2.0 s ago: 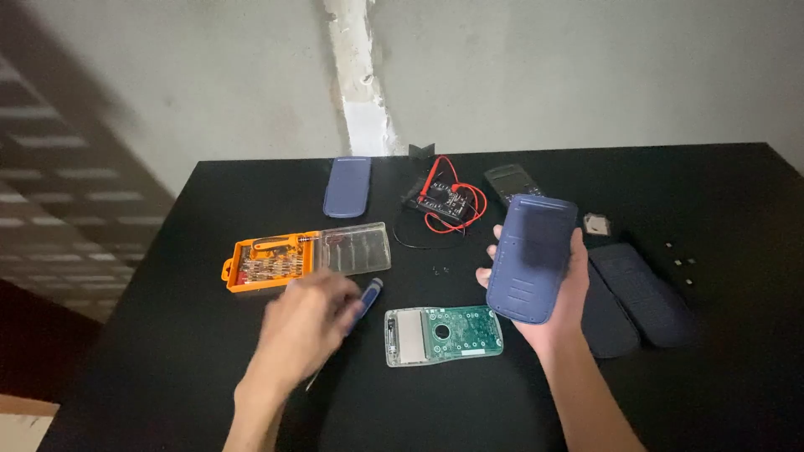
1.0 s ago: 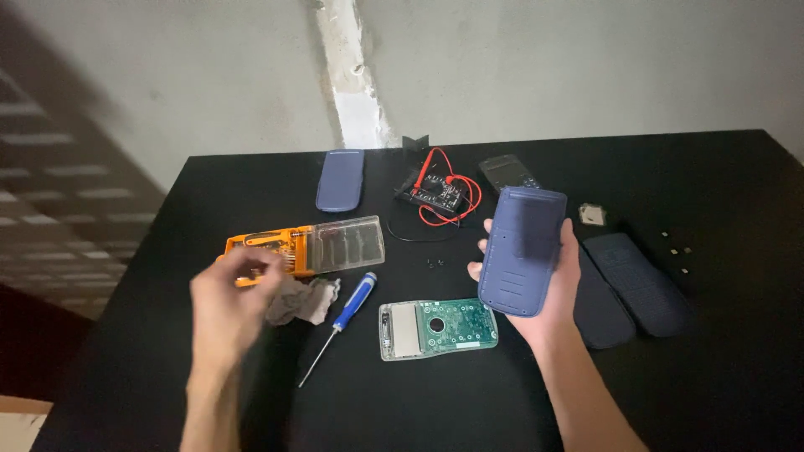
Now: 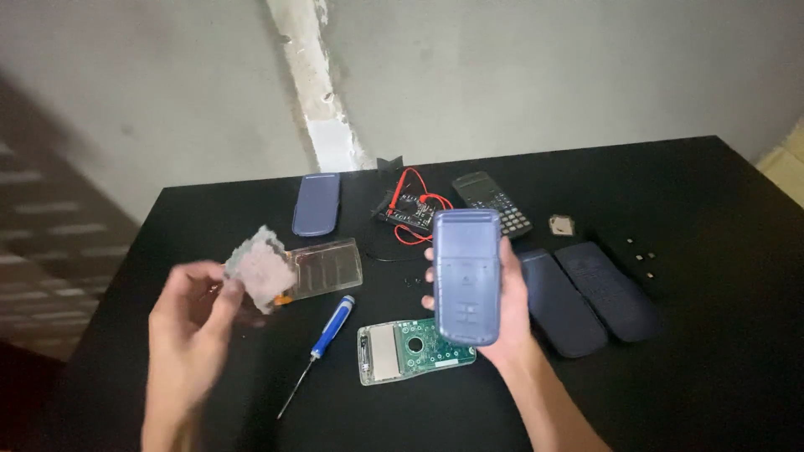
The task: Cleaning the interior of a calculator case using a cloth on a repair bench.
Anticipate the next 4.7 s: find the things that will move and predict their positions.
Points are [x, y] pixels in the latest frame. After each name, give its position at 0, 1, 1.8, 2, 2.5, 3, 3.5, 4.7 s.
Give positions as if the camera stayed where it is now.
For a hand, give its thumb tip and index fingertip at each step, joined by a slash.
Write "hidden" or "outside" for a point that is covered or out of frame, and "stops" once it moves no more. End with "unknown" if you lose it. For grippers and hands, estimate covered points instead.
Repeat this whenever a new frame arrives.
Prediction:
blue calculator back case: [467, 276] [457, 279] [464, 281] [449, 291] [469, 279] [462, 284] [457, 291] [456, 302]
crumpled grey cloth: [260, 269] [479, 259] [470, 279] [437, 239] [445, 256] [469, 286] hidden [468, 241]
left hand: [236, 283]/[229, 280] [462, 299]/[478, 281] [443, 318]/[462, 294] [430, 262]/[433, 254] [442, 290]/[451, 278] [477, 312]/[471, 321] [427, 231]/[426, 227] [475, 252]/[474, 235]
right hand: [506, 242]/[441, 233] [492, 245]/[443, 239] [504, 245]/[440, 245] [482, 250]/[436, 250] [506, 240]/[460, 242] [498, 250]/[434, 259] [481, 248]/[440, 251] [474, 248]/[439, 251]

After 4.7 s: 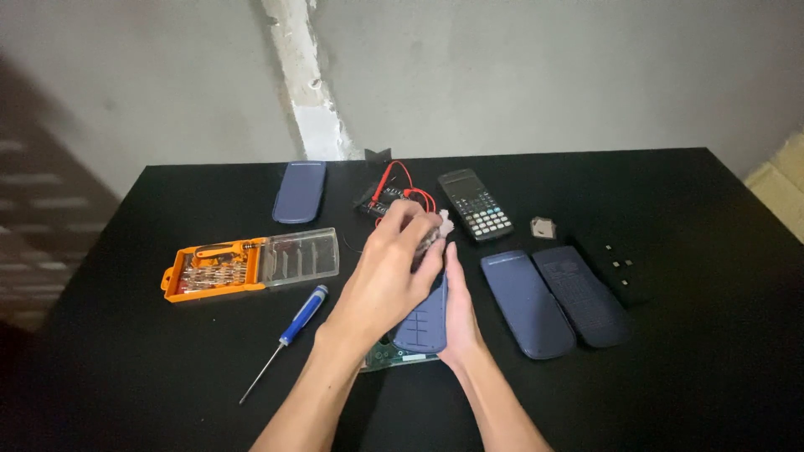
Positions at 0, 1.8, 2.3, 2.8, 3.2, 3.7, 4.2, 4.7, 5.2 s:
blue calculator back case: [425, 294] [426, 267] [435, 268] [426, 272] [424, 277] [416, 288] [428, 280] [435, 271] [424, 278]
crumpled grey cloth: [435, 232] hidden hidden hidden [395, 265] [426, 233] [445, 271] hidden hidden
right hand: [445, 241]/[412, 242] [464, 228]/[403, 233] [475, 227]/[411, 229] [465, 233]/[407, 231] [462, 235]/[418, 231] [446, 244]/[409, 242] [463, 238]/[419, 236] [472, 237]/[418, 234] [457, 237]/[417, 239]

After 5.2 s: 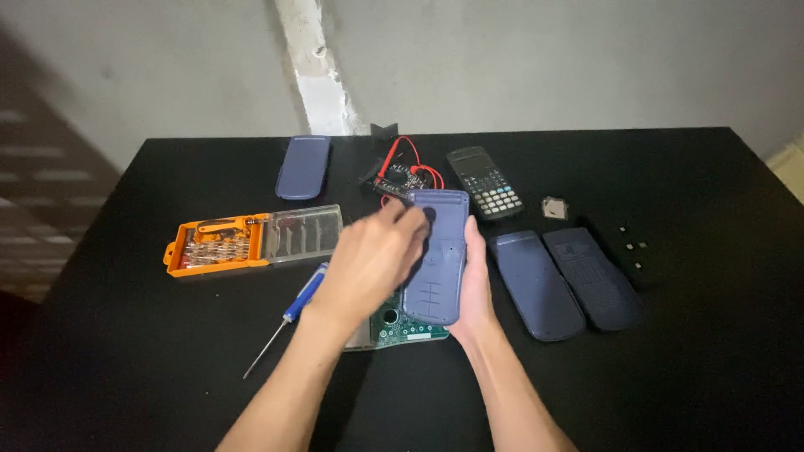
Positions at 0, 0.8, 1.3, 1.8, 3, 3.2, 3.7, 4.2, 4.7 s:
blue calculator back case: [435, 257] [450, 249] [455, 244] [456, 244] [461, 242] [460, 241] [457, 241] [452, 243] [451, 246]
crumpled grey cloth: hidden [358, 228] [359, 253] [395, 279] [343, 251] [337, 249] [373, 277] [431, 306] [412, 287]
left hand: [414, 235]/[420, 230] [351, 217]/[364, 189] [371, 250]/[350, 209] [402, 307]/[411, 259] [340, 250]/[325, 246] [360, 250]/[338, 250] [394, 295]/[400, 275] [429, 330]/[438, 306] [425, 300]/[426, 277]
right hand: [470, 215]/[428, 217] [495, 212]/[427, 207] [501, 207]/[433, 205] [502, 210]/[441, 206] [504, 203]/[437, 202] [505, 204]/[438, 203] [503, 210]/[439, 199] [496, 214]/[432, 205] [493, 215]/[430, 206]

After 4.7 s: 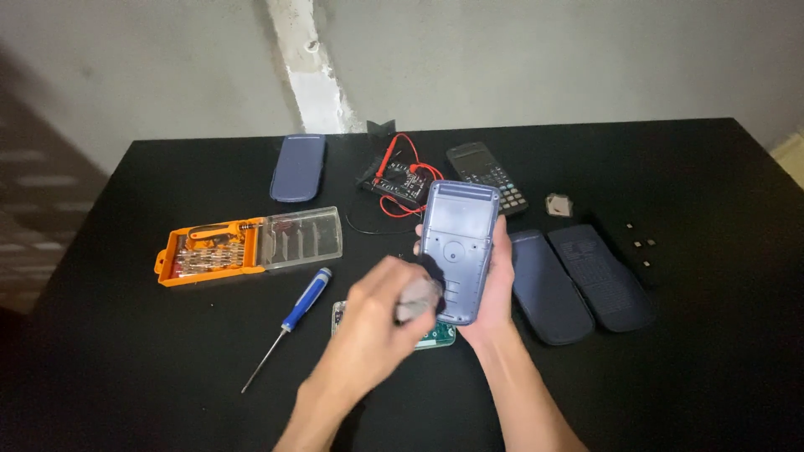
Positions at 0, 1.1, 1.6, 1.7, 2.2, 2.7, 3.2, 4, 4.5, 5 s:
blue calculator back case: [456, 252] [442, 260] [428, 272] [423, 276] [419, 293] [427, 268] [432, 266] [435, 264] stops
crumpled grey cloth: [417, 298] [421, 292] [386, 258] [373, 245] [396, 258] [444, 291] [425, 285] [430, 296] [433, 294] [447, 309]
left hand: [431, 311]/[431, 287] [418, 305]/[423, 275] [388, 262]/[385, 230] [375, 246]/[375, 220] [399, 256]/[400, 235] [444, 298]/[451, 272] [440, 290]/[441, 265] [439, 304]/[444, 278] [442, 306]/[445, 276] [442, 322]/[451, 296]
right hand: [500, 219]/[433, 210] [485, 222]/[414, 226] [465, 233]/[422, 234] [461, 236]/[419, 238] [431, 252]/[395, 258] [465, 228]/[406, 246] [475, 229]/[416, 233] stops

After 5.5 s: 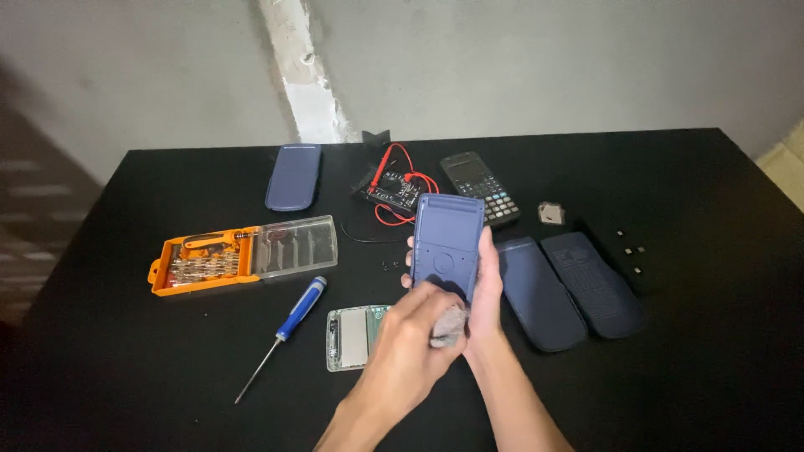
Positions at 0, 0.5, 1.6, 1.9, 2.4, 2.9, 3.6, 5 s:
crumpled grey cloth: [448, 325] [430, 318] [416, 307] [401, 299] [387, 288] [405, 294] [405, 292] [425, 290]
left hand: [457, 333]/[461, 311] [442, 327]/[447, 308] [424, 320]/[428, 310] [408, 310]/[406, 302] [404, 298]/[408, 286] [422, 296]/[425, 293] [417, 283]/[423, 287] [426, 290]/[435, 281]

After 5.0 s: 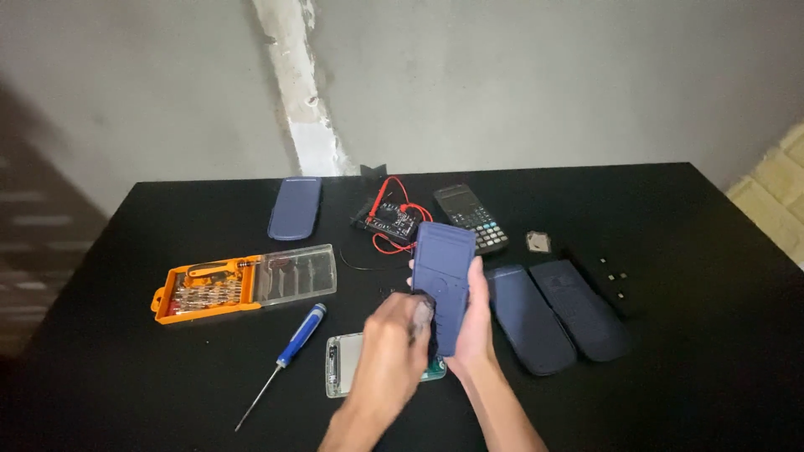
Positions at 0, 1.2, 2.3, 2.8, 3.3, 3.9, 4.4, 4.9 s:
blue calculator back case: [440, 289] [433, 290] [468, 275] [475, 274] [462, 277] [441, 284] stops
crumpled grey cloth: [421, 315] [410, 237] [473, 307] [464, 325] [423, 282] [417, 338] [397, 327] [414, 332]
left hand: [422, 315]/[430, 307] [415, 243]/[420, 224] [460, 325]/[471, 319] [440, 338]/[450, 329] [420, 302]/[432, 297] [415, 346]/[428, 329] [410, 344]/[415, 323] [415, 342]/[417, 337]
right hand: [481, 261]/[421, 257] [459, 255]/[422, 252] [513, 250]/[453, 248] [517, 250]/[465, 245] [506, 253]/[457, 244] [482, 254]/[421, 257] [485, 254]/[423, 255] [486, 256]/[427, 253]

